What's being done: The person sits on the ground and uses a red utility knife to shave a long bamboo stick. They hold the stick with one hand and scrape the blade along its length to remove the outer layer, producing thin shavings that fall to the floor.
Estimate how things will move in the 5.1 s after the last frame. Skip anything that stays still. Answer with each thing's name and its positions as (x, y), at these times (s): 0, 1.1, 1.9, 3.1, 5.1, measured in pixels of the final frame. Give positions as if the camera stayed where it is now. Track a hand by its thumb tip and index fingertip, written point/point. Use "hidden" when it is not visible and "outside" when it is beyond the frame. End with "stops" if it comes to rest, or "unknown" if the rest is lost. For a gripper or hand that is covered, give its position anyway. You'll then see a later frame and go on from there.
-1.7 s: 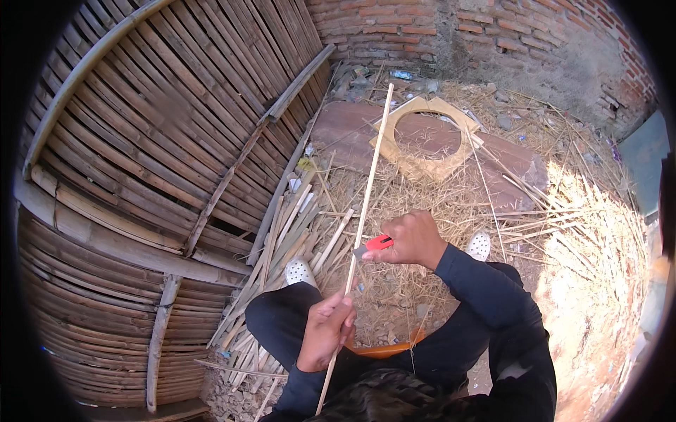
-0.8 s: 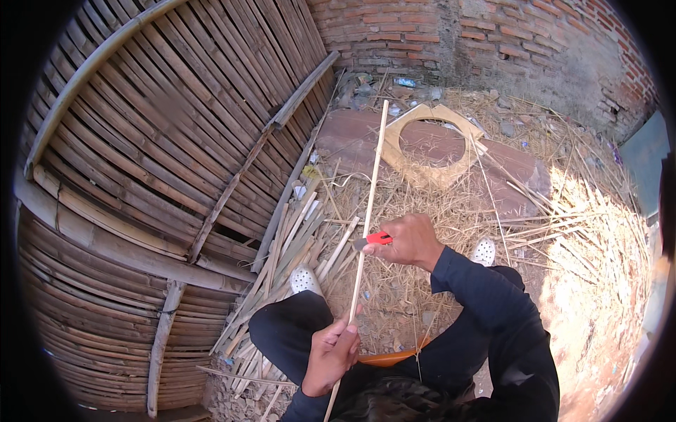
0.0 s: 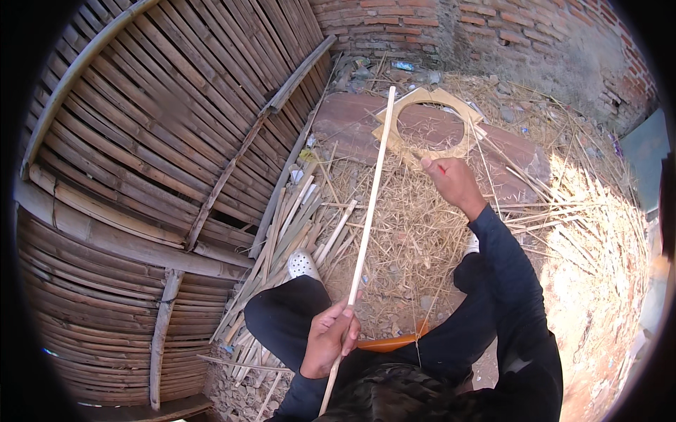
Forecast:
long bamboo stick: (365, 238) (364, 234) (354, 272) (359, 199) (377, 221)
red utility knife: (435, 168) (378, 240) (482, 137) (375, 245) (391, 221)
left hand: (351, 309)/(360, 294) (354, 310)/(359, 290) (340, 345)/(352, 332) (348, 310)/(347, 292) (351, 347)/(350, 326)
right hand: (420, 161)/(442, 186) (363, 255)/(395, 243) (471, 128)/(484, 157) (360, 265)/(391, 244) (377, 227)/(403, 219)

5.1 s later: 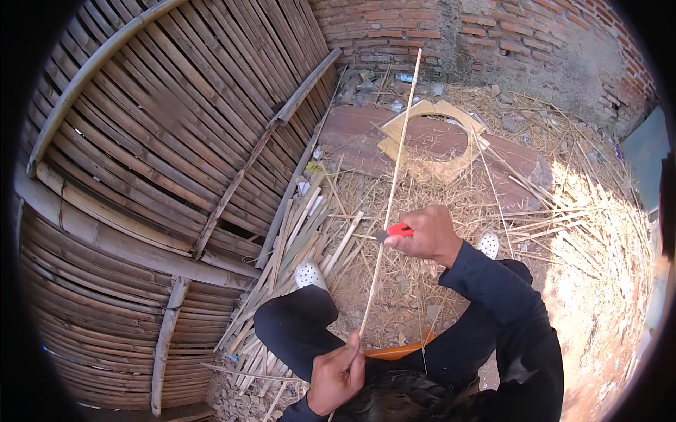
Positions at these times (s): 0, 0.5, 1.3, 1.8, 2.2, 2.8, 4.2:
long bamboo stick: (384, 230) (374, 217) (365, 230) (364, 223) (375, 233) (373, 237) (412, 253)
red utility knife: (398, 230) (387, 244) (374, 259) (383, 239) (382, 261) (383, 251) (469, 140)
left hand: (360, 352)/(359, 332) (354, 336)/(352, 312) (342, 332)/(343, 308) (343, 335)/(343, 309) (347, 336)/(348, 311) (347, 341)/(349, 321) (350, 378)/(353, 378)
right hand: (385, 236)/(409, 228) (370, 264)/(396, 248) (361, 269)/(392, 255) (366, 263)/(391, 244) (371, 257)/(399, 244) (371, 249)/(402, 240) (457, 134)/(470, 159)

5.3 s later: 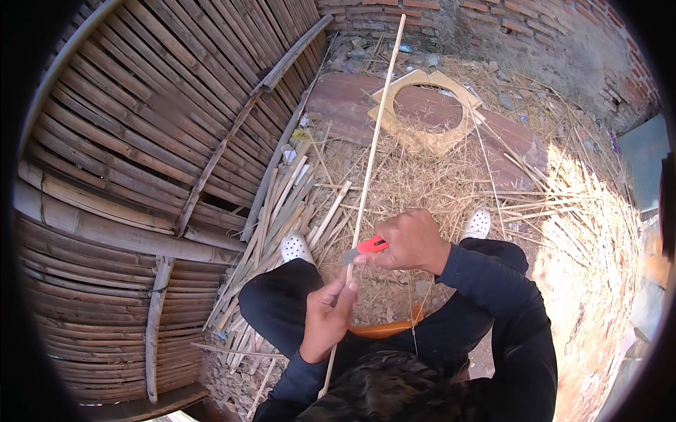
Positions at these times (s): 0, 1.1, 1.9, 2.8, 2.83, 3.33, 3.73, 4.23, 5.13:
long bamboo stick: (363, 198) (364, 208) (368, 227) (356, 203) (355, 205) (347, 199) (356, 199) (418, 237) (345, 214)
red utility knife: (371, 246) (377, 213) (459, 130) (361, 267) (362, 262) (366, 233) (376, 220) (464, 118) (452, 154)
left hand: (357, 285)/(356, 264) (352, 318)/(350, 300) (350, 324)/(354, 305) (339, 285)/(359, 277) (337, 285)/(358, 278) (338, 278)/(355, 268) (345, 290)/(362, 281) (374, 343)/(386, 330) (341, 288)/(346, 274)
right hand: (361, 256)/(390, 235) (363, 223)/(389, 210) (442, 121)/(453, 150) (352, 275)/(380, 251) (351, 278)/(380, 253) (353, 255)/(384, 232) (361, 238)/(391, 221) (452, 116)/(470, 124) (440, 151)/(460, 169)

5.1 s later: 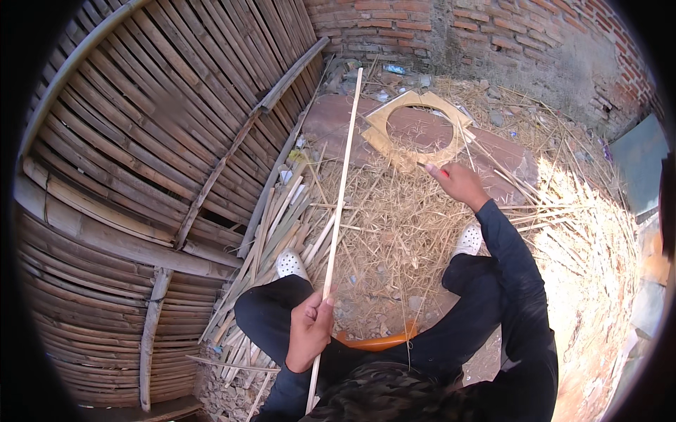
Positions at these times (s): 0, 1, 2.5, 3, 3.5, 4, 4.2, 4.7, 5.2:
long bamboo stick: (336, 230) (356, 218) (397, 253) (352, 251) (353, 219) (353, 222) (368, 231) (365, 239) (350, 216)
red utility knife: (439, 172) (364, 254) (440, 145) (460, 161) (373, 217) (374, 204) (396, 173) (419, 161) (364, 233)
left hand: (332, 299)/(337, 286) (348, 291)/(354, 276) (353, 368)/(360, 356) (337, 334)/(342, 322) (348, 291)/(352, 273) (347, 302)/(350, 285) (353, 323)/(357, 305) (347, 339)/(349, 323) (344, 299)/(346, 279)
right hand: (428, 169)/(448, 186) (353, 266)/(381, 250) (429, 147)/(447, 148) (449, 155)/(463, 170) (359, 231)/(386, 218) (362, 214)/(389, 201) (382, 183)/(406, 176) (404, 164)/(425, 170) (350, 255)/(378, 236)

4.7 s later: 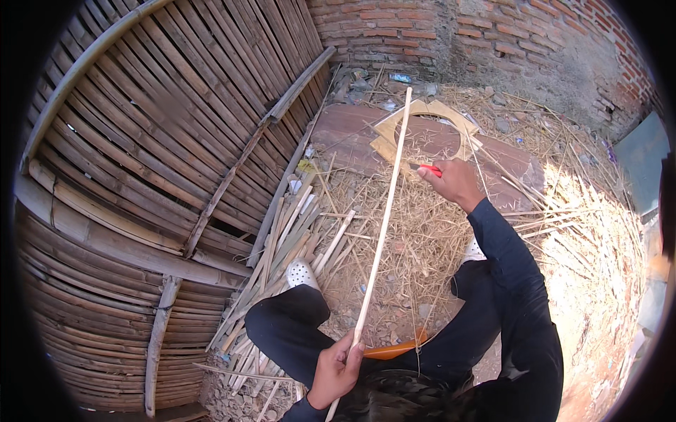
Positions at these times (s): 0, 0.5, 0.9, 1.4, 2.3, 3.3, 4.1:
long bamboo stick: (380, 247) (366, 225) (364, 235) (373, 245) (364, 244) (369, 243) (377, 251)
red utility knife: (431, 170) (379, 241) (380, 225) (400, 187) (413, 204) (387, 220) (394, 227)
left hand: (362, 346)/(364, 330) (360, 306)/(362, 286) (358, 310)/(358, 291) (367, 326)/(368, 304) (358, 313)/(362, 298) (360, 319)/(355, 302) (359, 347)/(357, 333)
right hand: (417, 173)/(436, 178) (366, 263)/(392, 244) (363, 243)/(390, 234) (386, 194)/(407, 192) (400, 209)/(421, 214) (371, 228)/(398, 227) (381, 232)/(402, 232)

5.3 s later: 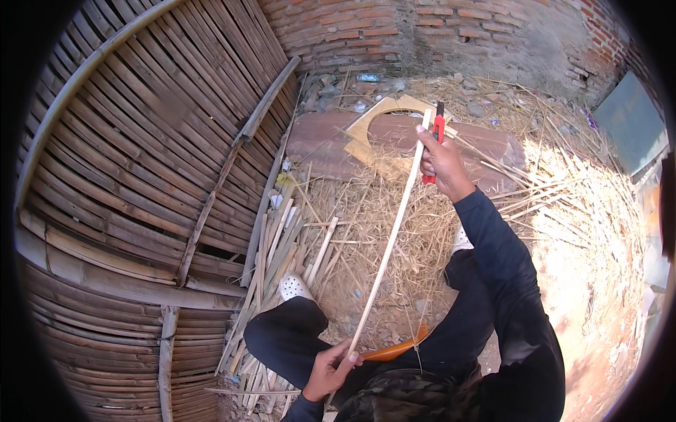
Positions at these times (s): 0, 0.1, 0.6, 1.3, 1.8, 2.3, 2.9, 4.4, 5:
long bamboo stick: (387, 255) (383, 259) (362, 251) (357, 241) (346, 243) (357, 257) (337, 264) (337, 257) (348, 252)
red utility knife: (437, 137) (426, 145) (387, 190) (379, 211) (358, 250) (379, 191) (400, 181) (382, 196) (372, 215)
left hand: (355, 354)/(357, 337) (365, 328)/(371, 309) (366, 255)/(373, 246) (358, 289)/(359, 271) (350, 300)/(344, 277) (357, 321)/(353, 300) (337, 309)/(346, 292) (335, 305)/(350, 296) (349, 308)/(360, 299)
right hand: (420, 128)/(426, 145) (407, 136)/(413, 154) (364, 202)/(381, 213) (365, 223)/(392, 221) (346, 262)/(376, 242) (362, 207)/(390, 200) (383, 186)/(411, 195) (366, 206)/(393, 208) (356, 229)/(384, 217)

